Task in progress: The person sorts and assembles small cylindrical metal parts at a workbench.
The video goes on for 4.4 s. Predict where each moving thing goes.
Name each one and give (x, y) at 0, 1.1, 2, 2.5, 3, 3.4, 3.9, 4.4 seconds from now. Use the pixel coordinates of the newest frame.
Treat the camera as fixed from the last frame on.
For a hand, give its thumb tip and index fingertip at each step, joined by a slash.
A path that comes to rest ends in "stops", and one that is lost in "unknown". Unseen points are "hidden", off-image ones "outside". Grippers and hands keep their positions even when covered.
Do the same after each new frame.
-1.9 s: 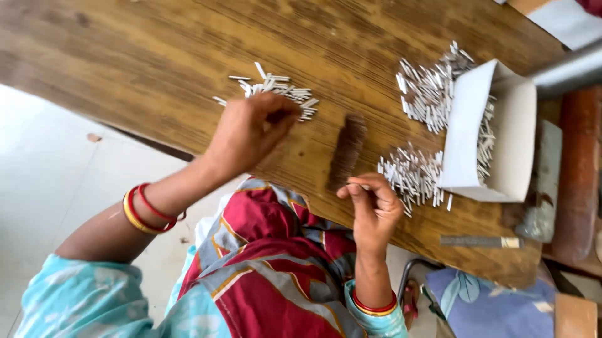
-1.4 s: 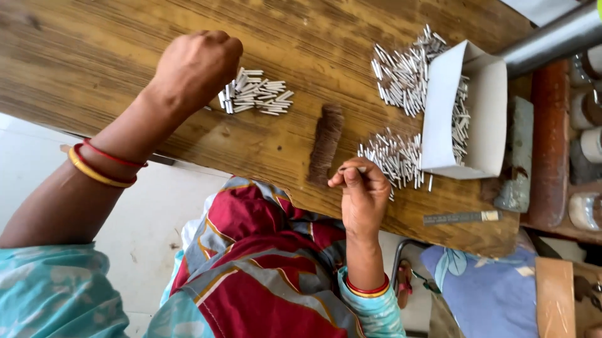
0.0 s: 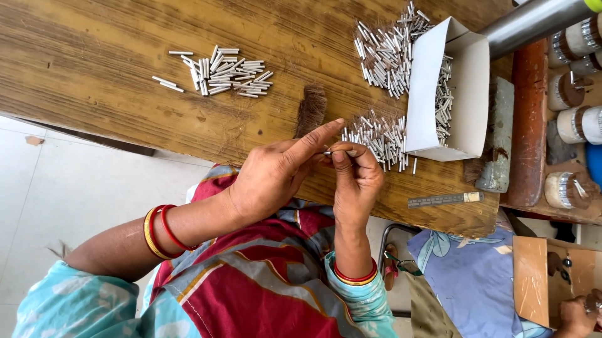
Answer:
small silver metal tube: (325, 153) hidden (356, 152) (335, 162) (325, 167) hidden hidden hidden
strip of brown bristles: (310, 113) (310, 113) (310, 113) (310, 113) (310, 113) (310, 113) (310, 113) (313, 128)
small tuft of brown bristles: (344, 153) (332, 154) (368, 149) (350, 159) (330, 170) (327, 167) hidden hidden
left hand: (313, 161)/(336, 120) (317, 164)/(331, 120) (303, 165)/(304, 156) (306, 175)/(314, 147) (312, 169)/(317, 162) (312, 172)/(317, 164) (302, 174)/(309, 157) (261, 134)/(286, 96)
right hand: (337, 151)/(336, 148) (328, 158)/(330, 143) (350, 156)/(369, 142) (336, 169)/(341, 164) (327, 173)/(337, 167) (327, 175)/(340, 165) (371, 167)/(376, 143) (392, 164)/(372, 115)

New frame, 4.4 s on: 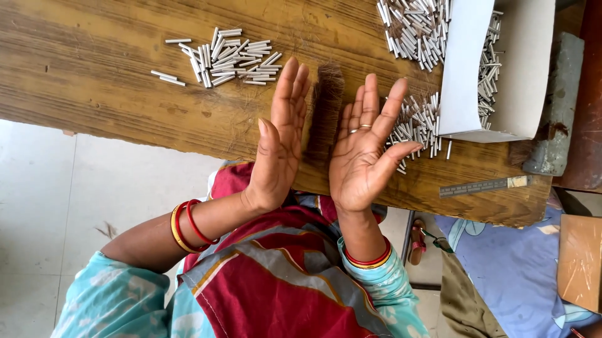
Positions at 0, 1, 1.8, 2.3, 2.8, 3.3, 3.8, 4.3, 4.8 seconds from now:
small silver metal tube: (172, 81) (172, 81) (172, 81) (172, 81) (172, 81) (172, 81) (256, 121) (331, 157) (334, 151)
strip of brown bristles: (325, 111) (321, 95) stops
small tuft of brown bristles: hidden (325, 142) (336, 139) (341, 142) (347, 124) (338, 135) (356, 142) (370, 141) (374, 140)
left hand: (262, 122)/(293, 71) (312, 154)/(316, 140) (319, 138)/(323, 136) (324, 136)/(334, 141) (322, 125)/(331, 129) (287, 125)/(294, 123) (167, 67)/(167, 58) (330, 140)/(345, 134) (336, 147)/(350, 131)
right hand: (419, 150)/(397, 87) (326, 150)/(330, 133) (335, 152)/(344, 122) (340, 145)/(341, 131) (365, 126)/(362, 121) (337, 137)/(338, 132) (351, 142)/(352, 136) (362, 145)/(362, 140) (361, 139)/(361, 137)

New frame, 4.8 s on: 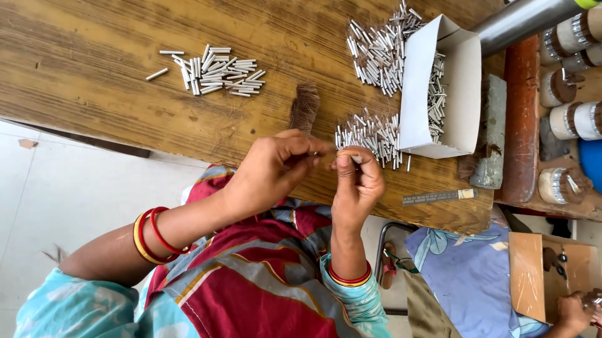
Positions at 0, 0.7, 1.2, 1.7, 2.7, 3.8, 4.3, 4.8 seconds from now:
small silver metal tube: (316, 164) (319, 154) (319, 155) (319, 155) (349, 155) hidden hidden hidden
strip of brown bristles: (304, 110) (304, 110) (304, 110) (304, 110) (304, 110) (304, 110) (304, 110) (308, 127)
small tuft of brown bristles: (349, 157) (337, 154) (328, 155) (330, 151) (358, 150) (326, 168) hidden hidden
left hand: (317, 161)/(328, 148) (304, 165)/(326, 121) (298, 173)/(328, 128) (306, 168)/(326, 124) (282, 182)/(293, 167) (309, 174)/(320, 158) (317, 210)/(311, 141) (305, 182)/(298, 117)
right hand: (338, 156)/(338, 155) (333, 156)/(333, 150) (322, 158)/(324, 154) (328, 158)/(331, 145) (349, 160)/(363, 151) (326, 175)/(340, 170) (345, 171)/(335, 152) (375, 193)/(383, 160)

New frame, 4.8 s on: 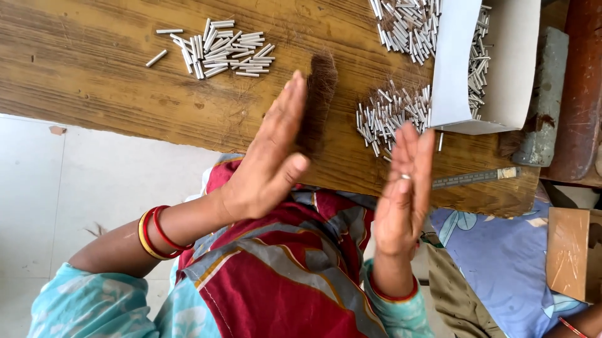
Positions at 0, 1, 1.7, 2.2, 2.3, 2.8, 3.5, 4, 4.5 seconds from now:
strip of brown bristles: (317, 101) (319, 87) stops
small tuft of brown bristles: hidden hidden hidden hidden hidden (323, 127) (340, 130) (336, 123) (332, 126)
left hand: (314, 166)/(306, 88) (280, 111)/(272, 61) (309, 131)/(318, 117) (307, 140)/(309, 130) (309, 141)/(312, 128) (311, 140)/(319, 121) (318, 126)/(328, 131) (316, 119)/(323, 125) (303, 121)/(311, 123)
right hand: (396, 175)/(406, 136) (315, 145)/(355, 97) (332, 130)/(336, 111) (325, 135)/(328, 116) (324, 135)/(327, 118) (324, 133)/(327, 122) (334, 132)/(336, 123) (344, 123)/(345, 118) (321, 127)/(325, 120)

